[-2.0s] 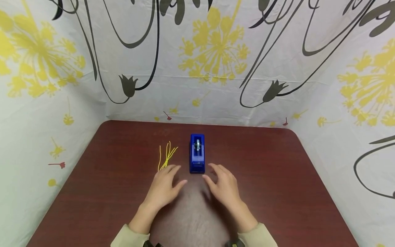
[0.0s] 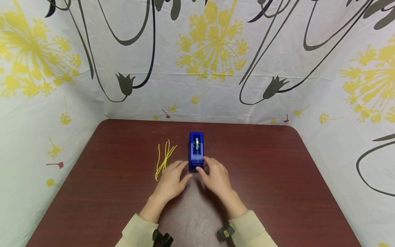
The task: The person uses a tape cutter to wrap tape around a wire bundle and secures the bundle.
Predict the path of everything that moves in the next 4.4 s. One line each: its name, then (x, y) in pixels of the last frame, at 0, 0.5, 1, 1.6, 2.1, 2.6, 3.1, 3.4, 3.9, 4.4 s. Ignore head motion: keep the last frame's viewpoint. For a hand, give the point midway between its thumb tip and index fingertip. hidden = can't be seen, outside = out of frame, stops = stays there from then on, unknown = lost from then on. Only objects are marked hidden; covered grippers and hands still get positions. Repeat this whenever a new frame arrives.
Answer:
right hand: (203, 163) (203, 162) (203, 160) (203, 162) (202, 162) (202, 158) (203, 157) (201, 156) (201, 155) (203, 153)

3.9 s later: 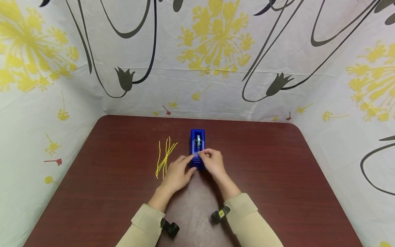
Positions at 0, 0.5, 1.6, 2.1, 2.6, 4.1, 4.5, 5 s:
left hand: (199, 162) (199, 162) (200, 154) (201, 150) (202, 152) (200, 147) (196, 149) (199, 160)

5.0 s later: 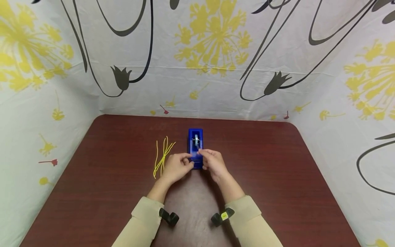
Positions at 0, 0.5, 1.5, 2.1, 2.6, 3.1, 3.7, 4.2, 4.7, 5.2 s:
clear tape strip: (197, 148) (197, 149) (196, 153) (196, 153) (196, 154) (197, 155) (197, 156) stops
right hand: (201, 152) (201, 153) (199, 158) (199, 161) (200, 163) (200, 164) (200, 166) (200, 166) stops

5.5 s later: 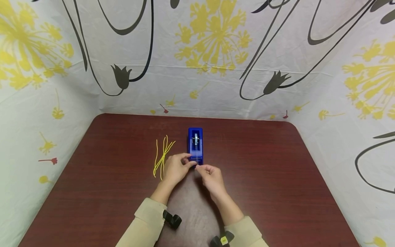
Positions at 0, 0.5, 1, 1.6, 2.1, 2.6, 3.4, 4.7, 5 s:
clear tape strip: (196, 158) (197, 158) (197, 159) (196, 161) (196, 161) (196, 162) (197, 164) (196, 167) (197, 167)
right hand: (200, 168) (200, 169) (200, 170) (199, 172) (199, 174) (199, 175) (199, 176) (198, 181) (199, 181)

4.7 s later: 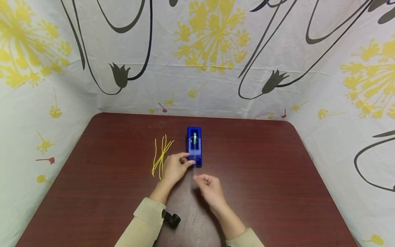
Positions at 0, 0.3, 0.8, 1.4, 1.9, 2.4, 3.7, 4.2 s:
right hand: (197, 180) (198, 180) (198, 181) (198, 182) (198, 183) (198, 184) (198, 188) (198, 188)

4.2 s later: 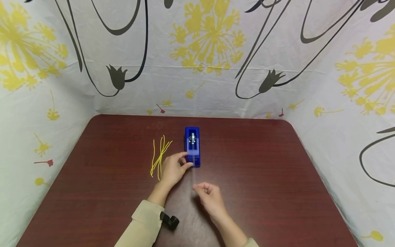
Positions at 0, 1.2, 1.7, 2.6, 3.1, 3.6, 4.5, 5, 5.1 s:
left hand: (194, 158) (175, 155) (166, 154) (162, 157) (162, 159) (163, 160) (158, 162) stops

